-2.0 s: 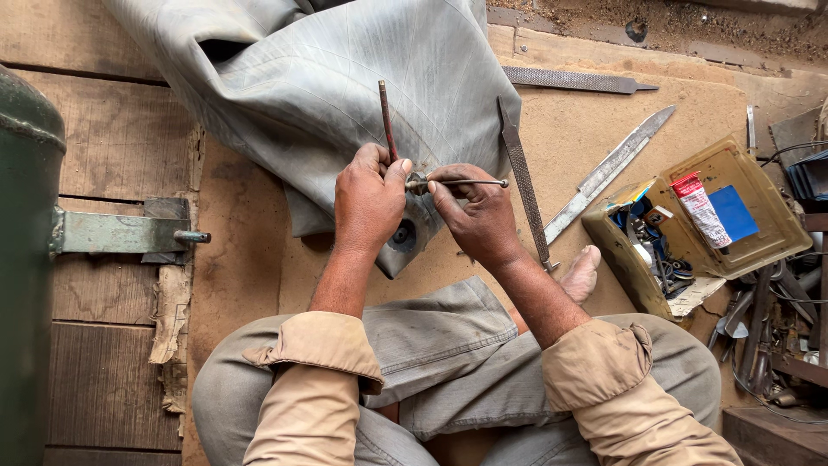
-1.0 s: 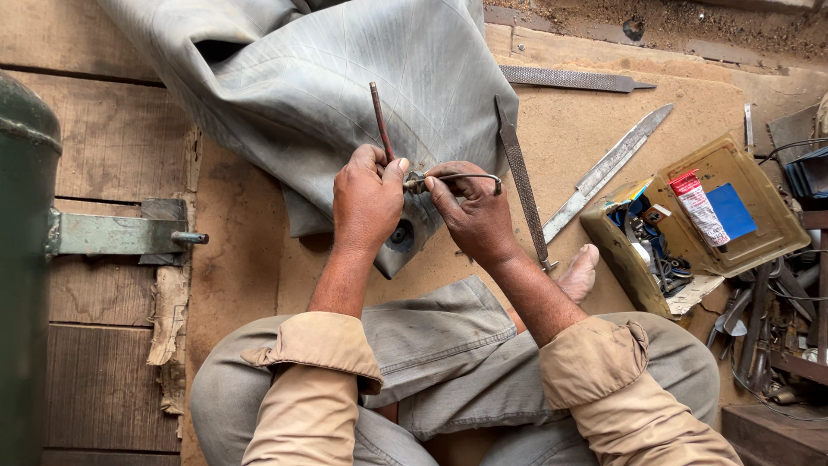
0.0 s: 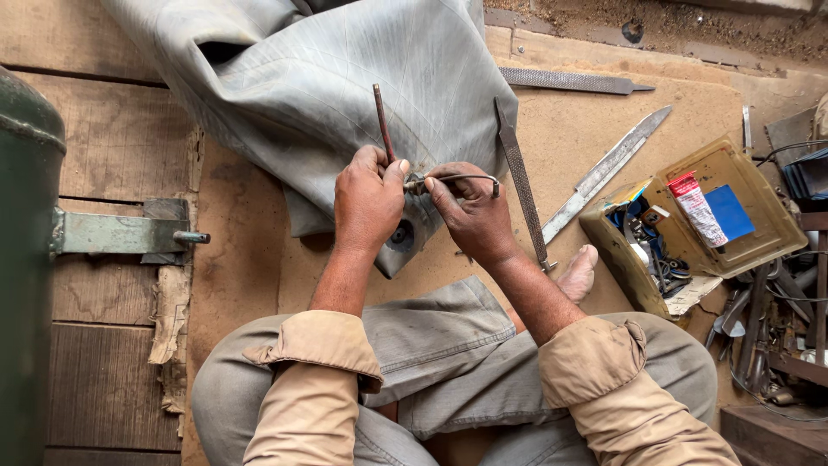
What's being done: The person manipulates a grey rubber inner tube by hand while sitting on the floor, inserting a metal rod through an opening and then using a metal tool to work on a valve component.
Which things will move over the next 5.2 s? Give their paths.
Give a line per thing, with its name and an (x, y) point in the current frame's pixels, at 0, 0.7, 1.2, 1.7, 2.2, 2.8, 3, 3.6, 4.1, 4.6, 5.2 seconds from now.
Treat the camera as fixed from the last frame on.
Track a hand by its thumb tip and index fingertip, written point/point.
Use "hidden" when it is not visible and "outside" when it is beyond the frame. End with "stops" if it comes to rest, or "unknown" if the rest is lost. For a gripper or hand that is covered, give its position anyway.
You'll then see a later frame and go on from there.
bent metal rod: (463, 177) (463, 177) (461, 184) (463, 187) (476, 176) (483, 167) (481, 168) (496, 162) (497, 156) (480, 166) (477, 171)
reddish-handled metal tool: (384, 128) (382, 128) (381, 132) (376, 131) (392, 128) (412, 140) (416, 143) (430, 141) (442, 143) (444, 149) (434, 139)
left hand: (402, 161)/(390, 170) (400, 160)/(389, 169) (399, 160)/(388, 169) (397, 155)/(389, 165) (403, 159)/(397, 151) (413, 157)/(408, 171) (412, 156)/(407, 157) (425, 183)/(412, 138) (417, 177)/(412, 170) (420, 181)/(410, 176) (419, 183)/(405, 143)
right hand: (431, 184)/(429, 181) (430, 183)/(428, 181) (427, 187)/(427, 181) (428, 186)/(425, 180) (436, 181)/(432, 177) (439, 181)/(438, 178) (439, 184)/(437, 180) (455, 169)/(452, 162) (459, 163)/(458, 158) (446, 172)/(443, 164) (443, 175)/(441, 168)

